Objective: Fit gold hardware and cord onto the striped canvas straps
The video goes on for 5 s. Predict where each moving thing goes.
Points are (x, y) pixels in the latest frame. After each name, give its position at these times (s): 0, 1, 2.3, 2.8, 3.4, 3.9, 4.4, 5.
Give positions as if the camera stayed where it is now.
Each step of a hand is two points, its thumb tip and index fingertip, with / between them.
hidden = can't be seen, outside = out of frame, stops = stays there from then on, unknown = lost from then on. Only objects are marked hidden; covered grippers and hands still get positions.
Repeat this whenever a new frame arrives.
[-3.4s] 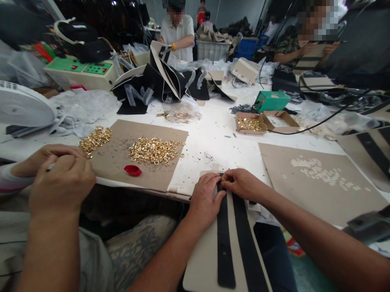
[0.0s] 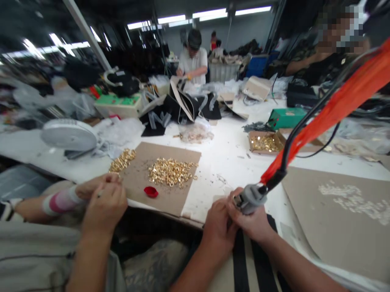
beige canvas panel with black stripes: (249, 268) (245, 256) outside (243, 280) outside outside outside outside
gray electric screwdriver with orange cord: (249, 200) (389, 290) stops
left hand: (241, 218)/(242, 203) (242, 224)/(240, 207) (129, 274)/outside (117, 191)/(126, 196) (159, 205)/(159, 207) (160, 196)/(163, 221) (154, 197)/(158, 206) (136, 204)/(130, 228)
right hand: (228, 209)/(235, 209) outside (218, 207)/(213, 199) (198, 177)/(196, 179) (235, 214)/(232, 215) (242, 220)/(233, 212) (237, 216)/(234, 216) (234, 217)/(232, 217)

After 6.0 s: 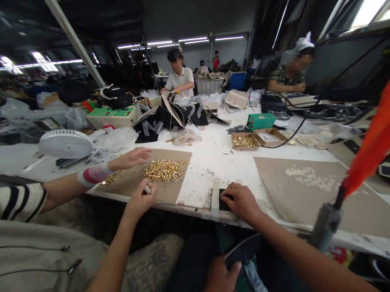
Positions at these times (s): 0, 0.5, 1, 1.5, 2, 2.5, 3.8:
beige canvas panel with black stripes: (245, 260) (248, 265) (242, 258) (246, 262) outside outside outside
gray electric screwdriver with orange cord: (325, 228) (325, 228) (325, 228) (325, 228) (325, 228) (325, 228) (325, 220)
left hand: (146, 180)/(155, 194) (180, 186)/(186, 189) (240, 263)/(231, 236) (239, 267)/(235, 243) outside/(243, 238) (246, 256)/(238, 240) (206, 223)/(203, 220)
right hand: (224, 197)/(222, 199) (253, 210)/(249, 204) (262, 288)/(255, 250) outside/(258, 256) (319, 277)/(280, 255) (263, 256)/(254, 261) (315, 229)/(321, 223)

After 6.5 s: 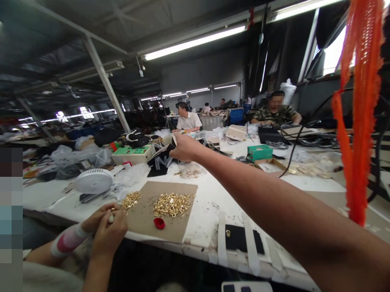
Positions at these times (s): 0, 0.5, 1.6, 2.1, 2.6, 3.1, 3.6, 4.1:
beige canvas panel with black stripes: hidden hidden outside outside (241, 273) (239, 270) (238, 271) (235, 259)
right hand: (173, 158)/(177, 146) (169, 148)/(174, 139) (249, 258)/(243, 252) (242, 254)/(245, 262) (235, 226)/(239, 232) (235, 227)/(239, 231) (238, 241)/(239, 250) (235, 229)/(238, 237)

